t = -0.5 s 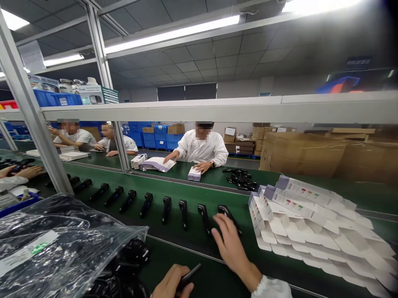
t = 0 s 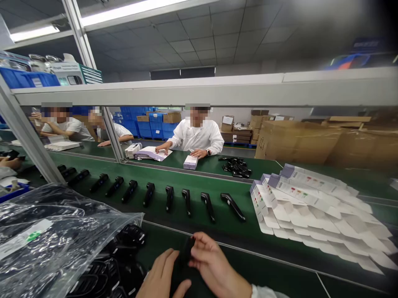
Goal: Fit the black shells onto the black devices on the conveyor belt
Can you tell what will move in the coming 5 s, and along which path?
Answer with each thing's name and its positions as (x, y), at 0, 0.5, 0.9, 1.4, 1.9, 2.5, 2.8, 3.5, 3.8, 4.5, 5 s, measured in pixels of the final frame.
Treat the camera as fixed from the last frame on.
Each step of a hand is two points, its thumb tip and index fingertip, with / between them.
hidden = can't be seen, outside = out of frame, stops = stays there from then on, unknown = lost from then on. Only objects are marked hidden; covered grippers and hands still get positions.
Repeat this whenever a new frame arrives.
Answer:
black plastic shell: (185, 252) (220, 210) (228, 211) (294, 239) stops
black plastic shell: hidden hidden (201, 260) (202, 264) (234, 233) (238, 214) (244, 216) (364, 261) stops
black plastic shell: hidden hidden hidden hidden (199, 268) (205, 270) (213, 290) (223, 272) (246, 223) (254, 212) (269, 226)
black plastic shell: hidden hidden hidden hidden hidden hidden hidden hidden (214, 276) (231, 265) (232, 244)
right hand: (194, 245)/(194, 234) (222, 214)/(220, 206) (217, 219)/(214, 208) (211, 266)/(200, 257) (233, 240)/(227, 230) (240, 218)/(238, 206) (246, 218)/(242, 207) (221, 256)/(212, 247) (246, 223)/(242, 214) (250, 211)/(253, 207) (228, 243)/(221, 236)

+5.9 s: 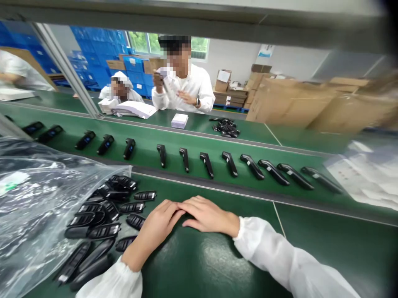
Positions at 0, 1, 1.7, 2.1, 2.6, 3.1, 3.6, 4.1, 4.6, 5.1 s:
black plastic shell: (206, 184) (226, 167) (364, 202) stops
black plastic shell: hidden (175, 201) (206, 186) (223, 170) (230, 168) (237, 165) (314, 187) stops
black plastic shell: hidden hidden hidden (153, 203) (170, 203) (185, 207) (209, 209) (223, 185) (241, 168) (245, 168)
black plastic shell: hidden hidden hidden hidden (162, 192) (162, 192) (162, 192) (162, 192) (178, 192) (201, 206)
left hand: (183, 211)/(182, 212) (177, 201)/(177, 199) (165, 195)/(162, 190) (157, 201)/(157, 192) (170, 206)/(174, 201) (182, 211)/(184, 209) (201, 215)/(202, 218) (199, 200)/(198, 197) (176, 197)/(180, 195) (197, 204)/(198, 208)
right hand: (186, 221)/(177, 206) (228, 172)/(226, 161) (207, 181)/(203, 180) (228, 172)/(226, 165) (233, 167)/(231, 162) (241, 168)/(238, 161) (213, 207)/(203, 191) (228, 184)/(226, 180) (243, 171)/(241, 165) (239, 171)/(239, 162)

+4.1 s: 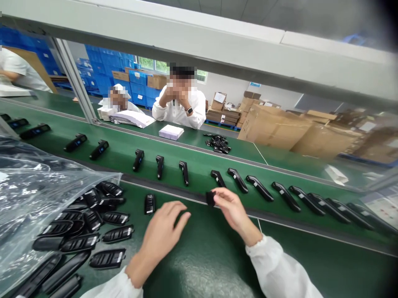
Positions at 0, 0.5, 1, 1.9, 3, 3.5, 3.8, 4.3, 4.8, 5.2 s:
black plastic shell: (210, 199) (230, 184) (233, 184) (276, 199) (276, 199) (276, 199) (276, 199) (276, 199) hidden hidden
black plastic shell: (150, 204) (166, 204) (187, 219) (217, 184) (232, 215) stops
black plastic shell: hidden hidden hidden (138, 227) (210, 184) (214, 180) (211, 197) stops
black plastic shell: hidden hidden hidden hidden hidden (84, 272) hidden (203, 189) (208, 181) (184, 196)
black plastic shell: hidden hidden hidden hidden hidden hidden hidden (100, 234) (131, 238) (144, 217)
left hand: (185, 213)/(185, 211) (163, 210)/(167, 207) (183, 217)/(184, 222) (135, 231)/(139, 226) unknown
right hand: (215, 198)/(213, 194) (232, 187)/(230, 181) (227, 187)/(228, 178) (219, 189)/(218, 181) (213, 187)/(211, 180) (216, 182)/(219, 177) (176, 227)/(172, 219) (211, 188)/(209, 184) (213, 181)/(214, 175) (165, 206)/(165, 203)

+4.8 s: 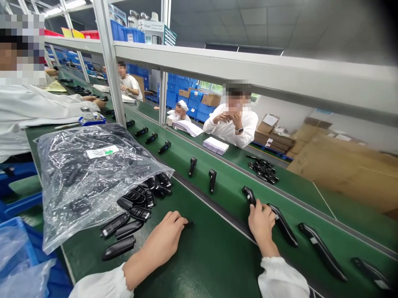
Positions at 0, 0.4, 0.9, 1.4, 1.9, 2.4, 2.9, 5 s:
black plastic shell: (254, 204) (267, 208) (267, 208) (267, 208) (267, 208) (267, 208) (267, 208) hidden
black plastic shell: (187, 223) (199, 210) (226, 191) (232, 191) (252, 197) (252, 197) (252, 197) hidden
black plastic shell: hidden hidden hidden (175, 188) (192, 201) (226, 190) (233, 188) (302, 228)
black plastic shell: hidden hidden hidden hidden hidden (195, 204) (198, 208) (282, 218)
left hand: (182, 224)/(189, 225) (197, 209)/(199, 209) (174, 185)/(170, 174) (179, 195)/(183, 184) (195, 205)/(198, 198) (197, 205)/(198, 202) (198, 211)/(201, 207) (204, 234)/(211, 221)
right hand: (254, 205)/(255, 199) (206, 210)/(204, 206) (227, 195)/(227, 188) (235, 195)/(235, 190) (197, 207)/(191, 196) (222, 194)/(219, 189) (231, 191)/(235, 187) (250, 215)/(245, 208)

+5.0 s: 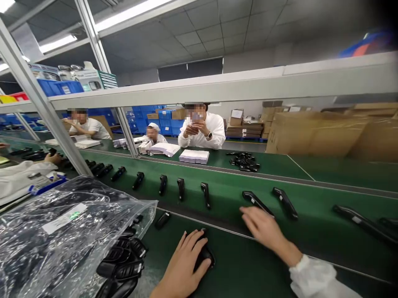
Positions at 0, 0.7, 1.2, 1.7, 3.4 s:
black plastic shell: (206, 255) (223, 222) (229, 202) (229, 195) (225, 196)
right hand: (244, 216)/(239, 209) (223, 223)/(219, 217) (228, 205)/(228, 200) (222, 206)/(221, 199) unknown

